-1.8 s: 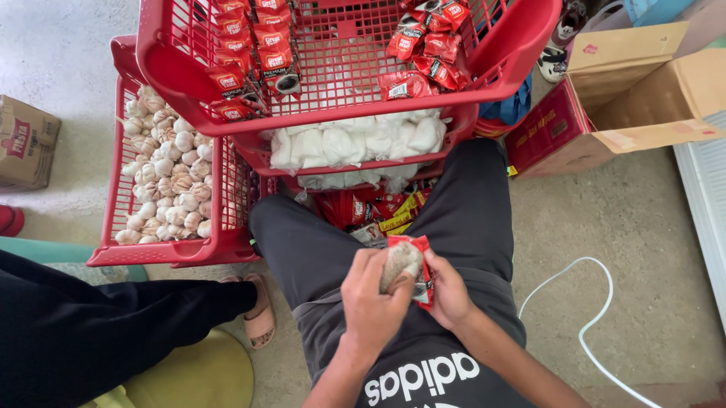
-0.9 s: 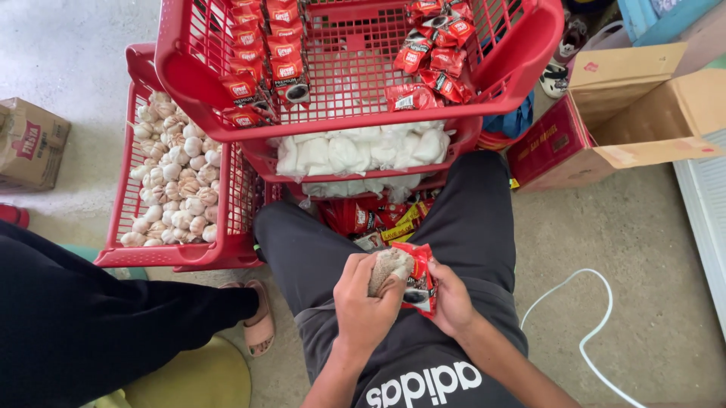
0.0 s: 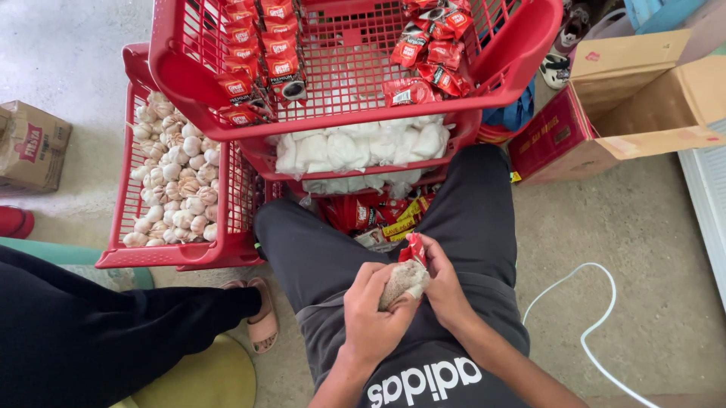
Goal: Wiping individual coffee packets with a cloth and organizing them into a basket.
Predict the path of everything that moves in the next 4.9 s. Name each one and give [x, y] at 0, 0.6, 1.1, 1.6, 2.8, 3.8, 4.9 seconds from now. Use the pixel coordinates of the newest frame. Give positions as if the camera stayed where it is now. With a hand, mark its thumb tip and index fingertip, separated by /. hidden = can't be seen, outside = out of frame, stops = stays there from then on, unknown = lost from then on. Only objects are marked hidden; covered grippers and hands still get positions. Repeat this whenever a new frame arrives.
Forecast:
beige wiping cloth: [404, 283] [386, 268] [380, 269] [403, 282] [393, 287] [379, 281] [384, 272]
red coffee packet: [414, 254] [411, 272] [403, 277] [418, 257] [425, 267] [413, 281] [418, 278]
left hand: [409, 295]/[403, 266] [390, 277]/[379, 251] [384, 276]/[375, 252] [409, 294]/[399, 270] [407, 286]/[396, 264] [393, 278]/[380, 260] [392, 276]/[387, 256]
right hand: [406, 275]/[408, 237] [402, 279]/[405, 236] [401, 270]/[393, 247] [426, 254]/[421, 236] [425, 259]/[420, 228] [412, 271]/[405, 243] [415, 272]/[411, 238]

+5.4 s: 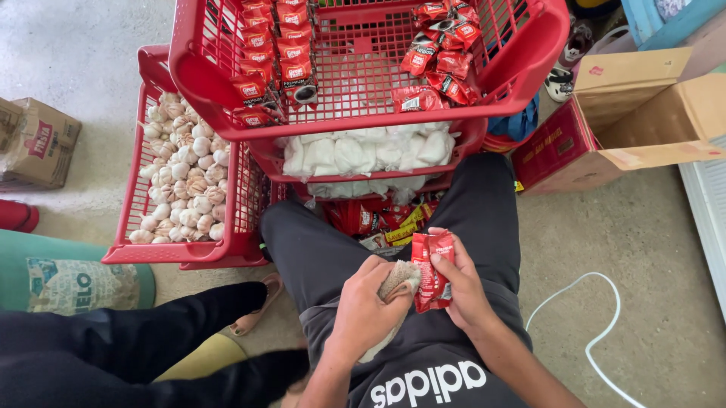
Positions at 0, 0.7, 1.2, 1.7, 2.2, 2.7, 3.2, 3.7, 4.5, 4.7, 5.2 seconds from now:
beige wiping cloth: [398, 286] [401, 297] [392, 277] [386, 271] [393, 274] [413, 290] [400, 284] [397, 263] [433, 293] [419, 291] [399, 275]
red coffee packet: [432, 271] [435, 268] [427, 276] [419, 285] [424, 277] [444, 257] [454, 248] [422, 270] [427, 249] [440, 246] [424, 273]
left hand: [404, 294]/[405, 273] [409, 303]/[410, 290] [397, 279]/[397, 255] [392, 275]/[388, 254] [397, 279]/[395, 254] [416, 302]/[416, 277] [405, 291]/[403, 269] [401, 271]/[395, 243] [435, 308]/[436, 278] [421, 305]/[423, 278] [406, 281]/[401, 250]
right hand: [434, 260]/[431, 232] [438, 254]/[432, 229] [426, 266]/[421, 234] [411, 284]/[405, 249] [419, 271]/[414, 239] [449, 246]/[448, 227] [472, 239]/[466, 222] [431, 268]/[419, 240] [458, 246]/[433, 221] [463, 248]/[435, 217] [425, 285]/[414, 234]

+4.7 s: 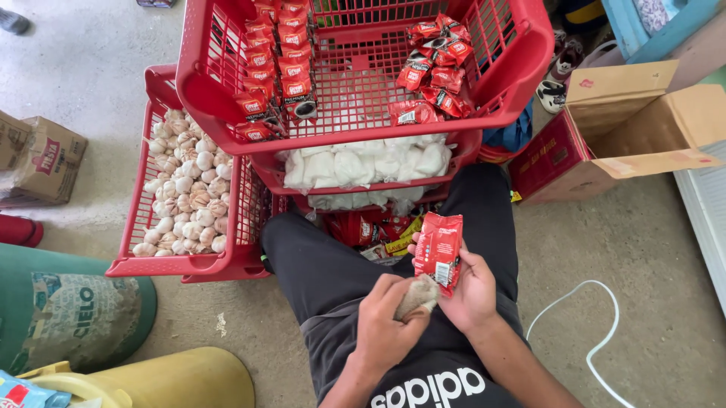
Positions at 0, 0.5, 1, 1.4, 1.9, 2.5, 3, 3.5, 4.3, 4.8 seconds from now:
beige wiping cloth: [417, 296] [397, 280] [409, 296] [406, 288] [408, 304] [400, 282] [419, 292] [409, 264] [380, 246] [410, 303]
red coffee packet: [438, 253] [422, 279] [430, 270] [429, 262] [432, 260] [409, 269] [416, 264] [425, 294] [413, 290] [439, 255]
left hand: [419, 310]/[421, 284] [404, 286]/[398, 255] [411, 307]/[408, 284] [411, 299]/[403, 273] [412, 315]/[410, 290] [402, 294]/[398, 265] [424, 304]/[419, 272] [409, 274]/[406, 243] [385, 255]/[381, 228] [417, 309]/[426, 282]
right hand: [460, 254]/[432, 224] [424, 290]/[412, 241] [426, 273]/[434, 233] [426, 266]/[433, 227] [441, 257]/[445, 241] [418, 267]/[402, 251] [435, 263]/[409, 252] [437, 262]/[401, 259] [408, 296]/[406, 260] [442, 253]/[442, 240]

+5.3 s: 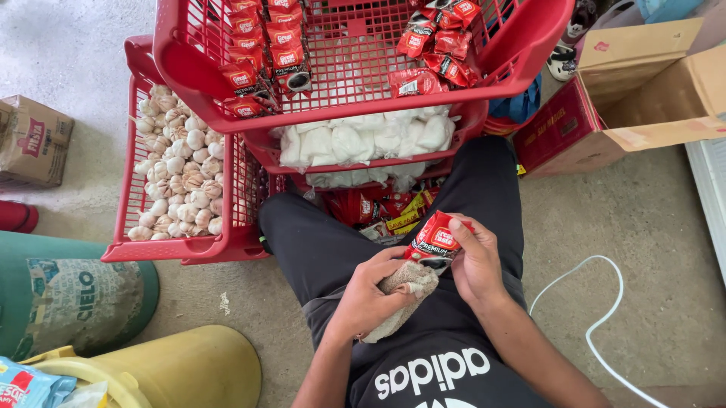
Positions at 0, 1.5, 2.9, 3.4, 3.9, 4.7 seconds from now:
beige wiping cloth: [404, 290] [325, 160] [302, 117] [304, 124] [330, 183] [368, 255]
red coffee packet: [436, 241] [299, 65] [294, 76] stops
red coffee packet: [416, 83] [416, 83] [416, 83] [416, 83] [409, 88] [400, 120]
left hand: [411, 300]/[418, 268] [326, 118]/[298, 102] [286, 70]/[302, 83] [291, 74]/[303, 88] [320, 137]/[339, 128] [355, 217]/[371, 207]
right hand: [454, 225]/[444, 218] [313, 99]/[310, 68] [321, 101]/[325, 97] [321, 105]/[322, 100] [416, 98]/[410, 77] [412, 125]/[400, 96]

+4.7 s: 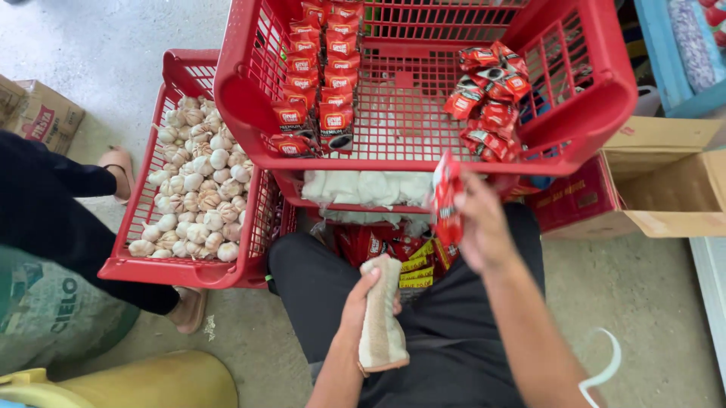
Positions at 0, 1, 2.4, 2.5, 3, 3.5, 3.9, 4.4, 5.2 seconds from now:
beige wiping cloth: [382, 314] [406, 374] [383, 367] [383, 365] [393, 356] [406, 359] [428, 378] [437, 377] [450, 360]
red coffee packet: [447, 198] [450, 359] [429, 340] [432, 341] [449, 360] [448, 353] [447, 343] [449, 334] [434, 323]
left hand: [375, 273]/[390, 262] [412, 382]/[420, 347] [388, 348]/[387, 321] [388, 347]/[387, 322] [398, 340]/[403, 307] [411, 352]/[411, 326] [429, 373]/[433, 344] [440, 377]/[444, 349] [440, 370]/[450, 346]
right hand: [457, 203]/[447, 169] [436, 378]/[422, 329] [452, 343]/[457, 330] [454, 342]/[462, 330] [491, 355]/[431, 303] [471, 344]/[427, 298] [473, 336]/[438, 294] [476, 327]/[440, 289] [459, 336]/[433, 288]

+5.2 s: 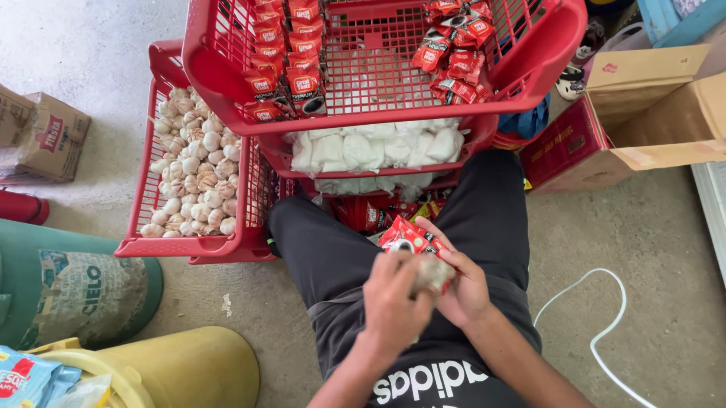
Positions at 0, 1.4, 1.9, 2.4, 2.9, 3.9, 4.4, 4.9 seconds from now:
beige wiping cloth: [432, 274] [404, 270] [399, 258] [395, 270] [400, 271] [411, 280] [382, 272] [387, 293]
red coffee packet: [414, 244] [417, 253] [427, 270] [427, 280] [426, 275] [411, 261] [423, 278] [419, 256]
left hand: [425, 286]/[430, 261] [412, 283]/[409, 256] [403, 269]/[396, 241] [399, 282]/[395, 258] [404, 283]/[400, 260] [418, 289]/[409, 264] [390, 266]/[385, 246] [400, 289]/[397, 267]
right hand: [441, 256]/[416, 220] [442, 257]/[411, 220] [443, 259]/[410, 230] [432, 303]/[410, 245] [441, 297]/[412, 241] [429, 267]/[402, 246] [432, 275]/[409, 247] [417, 288]/[429, 226]

